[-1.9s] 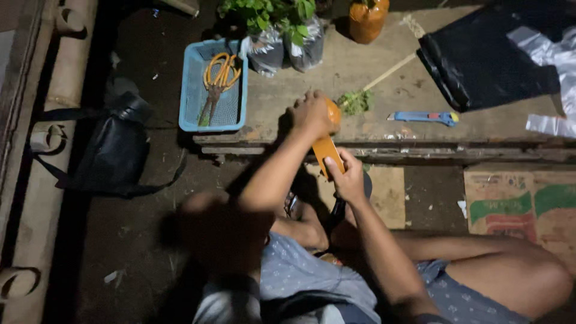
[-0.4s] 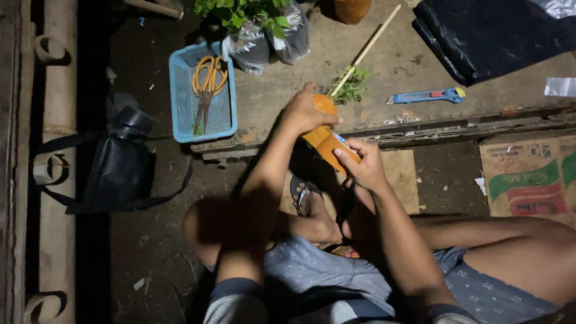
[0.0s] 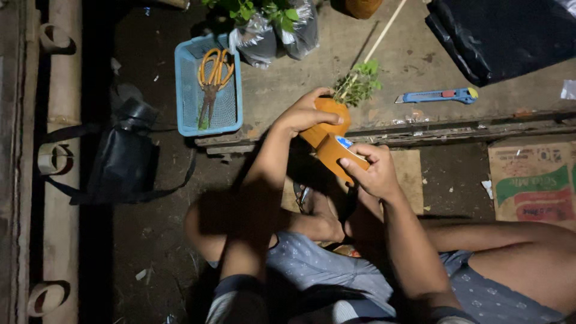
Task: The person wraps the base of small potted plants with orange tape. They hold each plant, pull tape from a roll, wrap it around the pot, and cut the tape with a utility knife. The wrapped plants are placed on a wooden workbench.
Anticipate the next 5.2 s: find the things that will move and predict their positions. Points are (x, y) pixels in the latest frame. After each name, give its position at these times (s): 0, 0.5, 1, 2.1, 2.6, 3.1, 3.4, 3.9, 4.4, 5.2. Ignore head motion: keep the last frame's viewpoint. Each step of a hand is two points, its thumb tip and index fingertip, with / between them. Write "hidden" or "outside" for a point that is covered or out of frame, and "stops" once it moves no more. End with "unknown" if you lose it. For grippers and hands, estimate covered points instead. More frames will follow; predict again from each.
orange tape roll: (342, 159) (356, 155) (349, 147) (336, 144) (336, 143) (341, 152) (337, 149) (333, 148) (337, 148) (340, 149)
orange-taped plant with stake: (326, 120) (324, 119) (325, 108) (326, 100) (326, 108) (321, 105) (329, 103) (328, 101) (330, 95) (321, 105)
left hand: (338, 121)/(335, 94) (333, 116)/(336, 95) (336, 103)/(317, 68) (345, 104)/(318, 81) (340, 119)/(335, 114) (333, 111)/(334, 108) (338, 88)/(323, 75) (323, 80)/(319, 88) (330, 74)/(324, 74) (347, 157)/(321, 123)
right hand: (343, 161)/(344, 160) (354, 152)/(358, 155) (349, 141)/(351, 150) (333, 136)/(336, 144) (336, 141)/(334, 141) (338, 146)/(336, 147) (339, 139)/(336, 147) (342, 139)/(342, 153) (345, 141)/(342, 152) (355, 139)/(346, 146)

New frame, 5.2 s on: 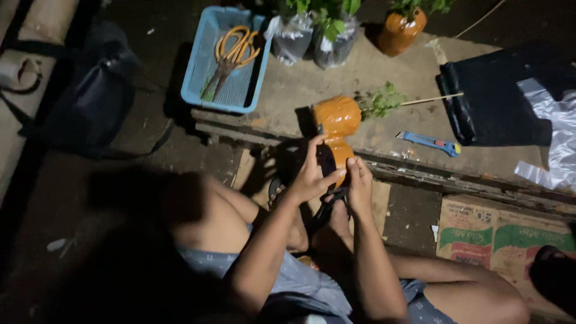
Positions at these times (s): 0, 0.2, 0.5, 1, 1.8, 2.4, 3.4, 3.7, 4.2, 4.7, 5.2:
orange tape roll: (337, 163) (336, 166) (338, 171) (337, 172) (336, 171) (328, 176) (282, 157) (284, 154) (287, 150) (283, 153) (291, 153)
orange-taped plant with stake: (337, 116) (337, 116) (337, 116) (337, 116) (337, 116) (330, 117) (378, 103) (373, 119) (373, 119) (407, 95) (457, 32)
blue utility knife: (429, 143) (429, 143) (429, 143) (380, 144) (425, 138) (438, 141) stops
left hand: (343, 171)/(326, 133) (341, 175)/(325, 127) (340, 172)/(325, 118) (341, 180)/(328, 120) (338, 178)/(344, 147) (330, 189)/(337, 158) (277, 174)/(290, 141) (291, 120)/(290, 111) (296, 154)/(301, 138) (290, 158)/(299, 144) (305, 155)/(314, 140)
right hand: (352, 158)/(341, 162) (355, 161)/(342, 161) (401, 149)/(404, 133) (384, 156)/(374, 144) (424, 143)/(425, 137) (327, 134)/(325, 94) (337, 108)/(341, 97) (328, 159)/(328, 144) (372, 155)/(408, 98) (391, 104)/(418, 80) (432, 39)/(488, 18)

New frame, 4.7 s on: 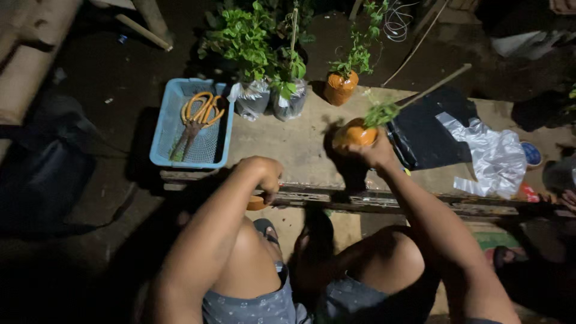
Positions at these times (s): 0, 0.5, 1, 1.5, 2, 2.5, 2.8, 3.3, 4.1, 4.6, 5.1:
orange tape roll: (256, 201) (264, 200) (272, 199) (282, 192) (291, 186) (257, 195) (251, 204) (265, 196) (279, 199) (275, 196) (277, 193)
orange-taped plant with stake: (356, 136) (383, 84) (372, 88) stops
staked plant in clear plastic bag: (289, 101) (289, 101) (289, 101) (289, 101) (289, 101) (289, 101) (289, 98) (304, 118) (327, 159) (324, 159) (321, 157)
left hand: (264, 204)/(270, 189) (278, 199)/(284, 184) (278, 199)/(283, 185) (269, 195)/(272, 184) (272, 213)/(275, 201) (266, 193)/(268, 185) (260, 204)/(265, 187) (274, 192)/(286, 160) (290, 202)/(312, 161) (285, 198)/(304, 159) (289, 194)/(305, 145)
right hand: (345, 144)/(362, 122) (366, 90)/(402, 72) (370, 104)/(381, 98) (246, 174)/(240, 139) (221, 310)/(213, 261) (292, 116)/(298, 101) (284, 110)/(295, 65) (300, 126)/(308, 111) (333, 172)/(335, 142) (345, 181)/(326, 151) (334, 171)/(331, 161)

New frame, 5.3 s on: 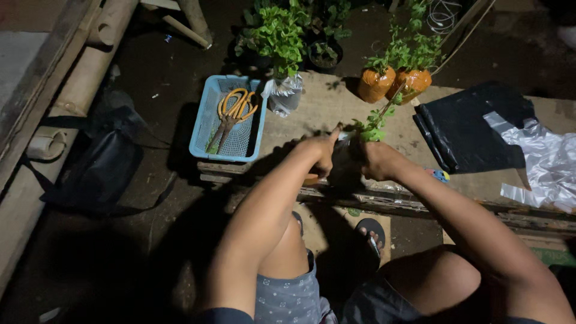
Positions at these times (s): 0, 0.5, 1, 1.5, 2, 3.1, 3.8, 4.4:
orange tape roll: (311, 176) (297, 177) (324, 174) (338, 192) (339, 187) (371, 179) (368, 173) (375, 174)
left hand: (324, 178)/(338, 126) (306, 183)/(322, 135) (328, 149)/(318, 139) (320, 126)/(308, 114) (326, 114)/(323, 104) (340, 112)/(332, 106) (330, 119)/(318, 115) (337, 123)/(329, 118)
right hand: (362, 170)/(363, 162) (360, 172)/(361, 157) (326, 194)/(319, 184) (356, 166)/(340, 178) (361, 175)/(349, 181) (389, 161)/(369, 165) (386, 161)/(376, 164) (383, 163)/(384, 175)

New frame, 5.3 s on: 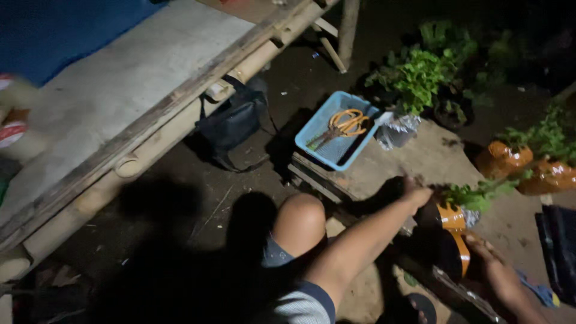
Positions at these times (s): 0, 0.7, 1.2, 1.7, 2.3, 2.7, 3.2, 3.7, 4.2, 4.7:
orange tape roll: (452, 254) (452, 251) (449, 255) (442, 248) (433, 260) (429, 267) (434, 265) (439, 266) stops
blue utility knife: (536, 290) (536, 290) (536, 290) (536, 290) (536, 290) (536, 290) (536, 290) (502, 260) (477, 237) (477, 253)
left hand: (437, 177)/(422, 163) (467, 229)/(450, 190) (452, 221)/(440, 203) (467, 230)/(464, 202) (462, 239)/(457, 213) (458, 232)/(448, 197) (425, 233)/(411, 214) (446, 274)/(440, 241) (447, 283)/(438, 240) (448, 283)/(442, 242)
right hand: (476, 239)/(473, 240) (472, 240)/(475, 241) (471, 246)/(478, 251) (464, 239)/(475, 246) (442, 254)/(433, 257) (436, 245)/(430, 265) (449, 280)/(435, 262) (505, 266)/(510, 255) (499, 256)/(471, 236) (496, 274)/(501, 284)

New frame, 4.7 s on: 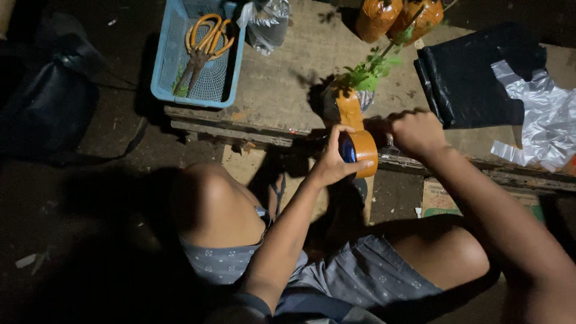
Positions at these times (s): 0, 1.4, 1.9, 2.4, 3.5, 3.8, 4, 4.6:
orange tape roll: (358, 154) (339, 199) (328, 171) (324, 146) (329, 151) (326, 154) stops
blue utility knife: (382, 123) (423, 126) stops
staked plant in clear plastic bag: (349, 100) (350, 102) (342, 100) (342, 100) (340, 94) (339, 93) (339, 92) (333, 95)
left hand: (369, 164)/(353, 129) (346, 212)/(357, 178) (339, 181)/(337, 115) (329, 144)/(311, 106) (340, 162)/(335, 101) (337, 163)/(329, 101) stops
right hand: (399, 131)/(404, 137) (352, 122)/(353, 100) (357, 137)/(363, 104) (335, 169)/(329, 154) (355, 128)/(347, 94) (347, 131)/(341, 97) (350, 128)/(344, 98) (357, 114)/(351, 78)

